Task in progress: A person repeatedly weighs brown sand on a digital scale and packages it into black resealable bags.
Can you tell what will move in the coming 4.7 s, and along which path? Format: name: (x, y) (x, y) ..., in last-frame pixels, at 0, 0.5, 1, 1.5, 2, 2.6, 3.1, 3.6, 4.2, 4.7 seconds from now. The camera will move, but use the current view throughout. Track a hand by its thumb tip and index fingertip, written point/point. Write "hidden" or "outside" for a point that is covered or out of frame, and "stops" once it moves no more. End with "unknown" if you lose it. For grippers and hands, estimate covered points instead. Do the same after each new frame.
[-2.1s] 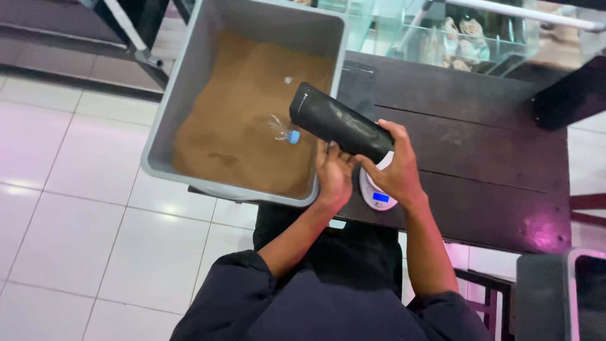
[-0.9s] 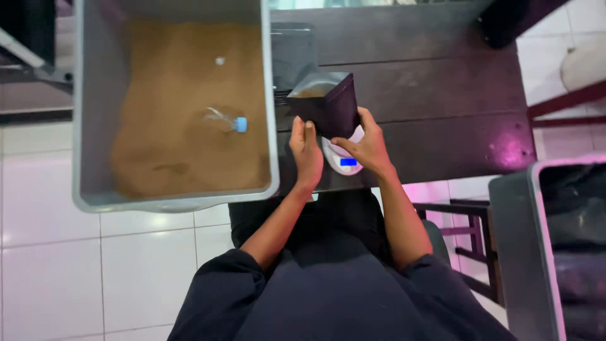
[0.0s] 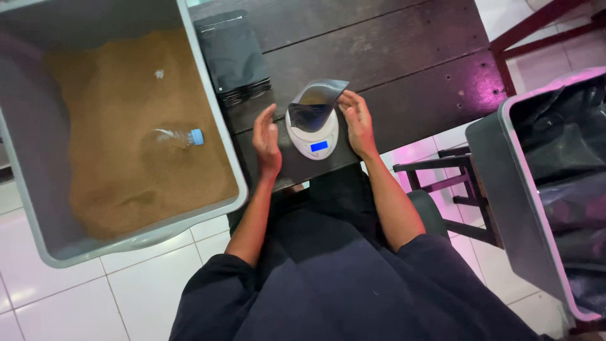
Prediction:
black resealable pouch: (313, 105) (313, 105) (311, 111) (249, 104) (209, 119) (202, 119) (227, 97) (309, 97) (309, 110) (309, 110)
left hand: (273, 125)/(270, 106) (283, 128)/(280, 110) (292, 121)/(297, 111) (238, 128)/(235, 113) (207, 134)/(203, 124) (207, 133)/(206, 121) (211, 122)/(202, 107) (285, 112)/(293, 100) (279, 124)/(277, 99) (272, 131)/(270, 108)
right hand: (349, 105)/(346, 89) (334, 114)/(335, 100) (309, 141)/(328, 101) (279, 142)/(293, 97) (231, 148)/(223, 102) (222, 145)/(204, 103) (259, 137)/(263, 86) (306, 134)/(317, 98) (334, 116)/(335, 98) (337, 116)/(337, 102)

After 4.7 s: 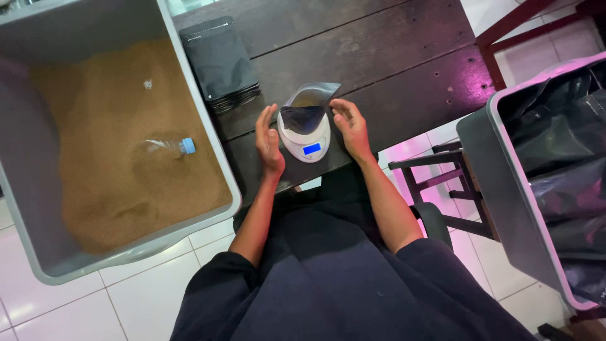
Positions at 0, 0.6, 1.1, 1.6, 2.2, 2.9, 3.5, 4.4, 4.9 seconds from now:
black resealable pouch: (307, 109) (308, 111) (361, 106) (388, 111) (392, 110) (399, 113) (398, 117) (399, 116) (392, 117)
left hand: (271, 130)/(268, 107) (286, 123)/(283, 114) (338, 100)/(341, 95) (381, 128)/(385, 86) (389, 114)/(390, 103) (400, 110)/(401, 105) (395, 112)/(392, 108) (396, 118)/(399, 103) (391, 120)/(395, 90)
right hand: (335, 113)/(335, 99) (325, 113)/(329, 100) (377, 110)/(381, 110) (383, 129)/(406, 98) (389, 117)/(395, 103) (398, 109)/(403, 107) (407, 113)/(410, 112) (406, 121)/(412, 105) (383, 128)/(408, 90)

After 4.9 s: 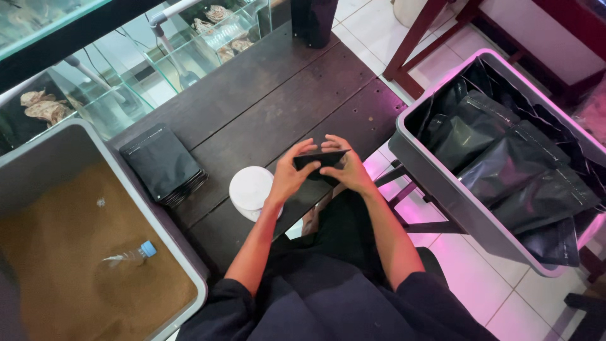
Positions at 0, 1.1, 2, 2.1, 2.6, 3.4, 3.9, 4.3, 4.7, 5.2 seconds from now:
black resealable pouch: (320, 161) (326, 74) (342, 38) (341, 38) (341, 30) (337, 28) (338, 21) stops
left hand: (321, 164)/(314, 139) (330, 84)/(317, 71) (346, 42)/(336, 26) (345, 41)/(334, 25) (346, 39)/(333, 24) (341, 40)/(329, 25) (334, 89)/(329, 70) (328, 120)/(329, 103) (282, 133)/(277, 118) (190, 195)/(180, 187)
right hand: (318, 172)/(327, 135) (331, 86)/(344, 59) (337, 78)/(346, 66) (337, 79)/(346, 65) (337, 78)/(346, 66) (337, 79)/(345, 66) (335, 90)/(340, 72) (330, 125)/(326, 111) (286, 136)/(281, 117) (176, 176)/(157, 160)

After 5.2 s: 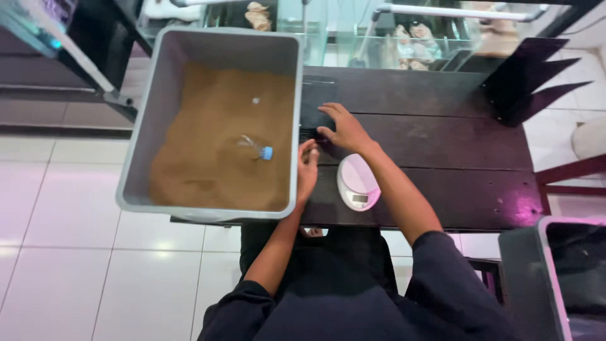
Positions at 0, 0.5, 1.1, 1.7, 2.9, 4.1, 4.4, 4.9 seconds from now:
black resealable pouch: (317, 100) (314, 105) (364, 137) (332, 137) (334, 141) (341, 133) (335, 134) (332, 139)
left hand: (314, 151)/(312, 139) (314, 158)/(310, 146) (325, 144)/(326, 143) (326, 151)/(331, 140) (341, 160)/(334, 166) (320, 138)/(303, 116) (309, 123)/(294, 105) (305, 121)/(293, 107)
right hand: (319, 130)/(318, 109) (319, 113)/(321, 112) (418, 122)/(413, 116) (325, 169)/(335, 137) (365, 149)/(361, 145) (375, 168)/(366, 144) (374, 176)/(364, 148) (369, 175)/(362, 149)

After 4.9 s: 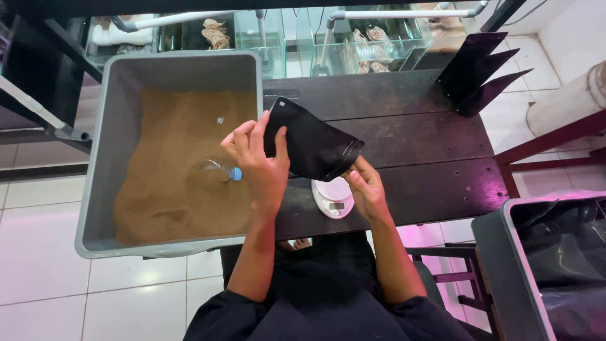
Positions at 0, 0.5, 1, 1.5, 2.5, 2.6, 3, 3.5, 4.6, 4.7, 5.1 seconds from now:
black resealable pouch: (311, 140) (318, 142) (317, 148) (290, 172) (214, 184) (196, 172) (119, 182) (127, 174) (153, 181) (152, 180) (152, 174)
clear plastic bottle scoop with blue cap: (223, 170) (223, 170) (223, 170) (223, 170) (220, 167) (220, 166) (220, 165) (198, 131) (178, 153) (177, 148) (220, 185)
left hand: (282, 126)/(268, 113) (282, 137)/(276, 138) (268, 157)/(264, 159) (244, 168)/(245, 178) (242, 205)/(224, 141) (207, 190)/(182, 140) (150, 187)/(85, 169) (155, 182)/(94, 166) (179, 192)/(134, 162) (177, 190)/(132, 162) (175, 185)/(126, 160)
right hand: (352, 171)/(341, 146) (346, 159)/(347, 159) (355, 156)/(351, 156) (319, 180)/(321, 183) (228, 202)/(243, 180) (217, 181)/(206, 155) (225, 185)/(229, 165) (206, 142)/(209, 122) (184, 161)/(193, 143) (191, 158)/(194, 138) (218, 197)/(236, 180)

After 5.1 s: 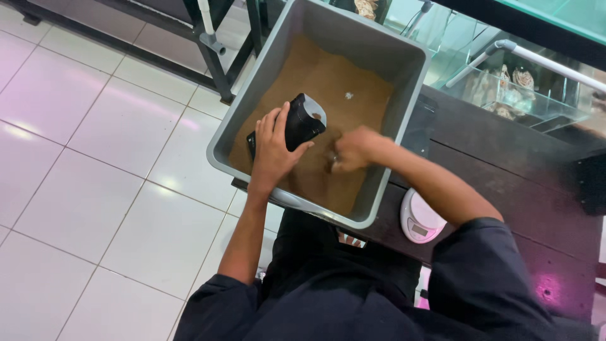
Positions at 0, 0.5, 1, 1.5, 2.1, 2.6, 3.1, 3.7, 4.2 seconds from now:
clear plastic bottle scoop with blue cap: (332, 158) (368, 122) (333, 119) (338, 155) (364, 99) (347, 85) (325, 158) (344, 93) (343, 94)
right hand: (334, 171)/(353, 162) (367, 125)/(372, 129) (346, 136)/(349, 115) (350, 164)/(355, 159) (373, 96)/(369, 88) (355, 100)/(358, 75) (319, 168)/(330, 165) (360, 96)/(355, 78) (348, 106)/(350, 87)

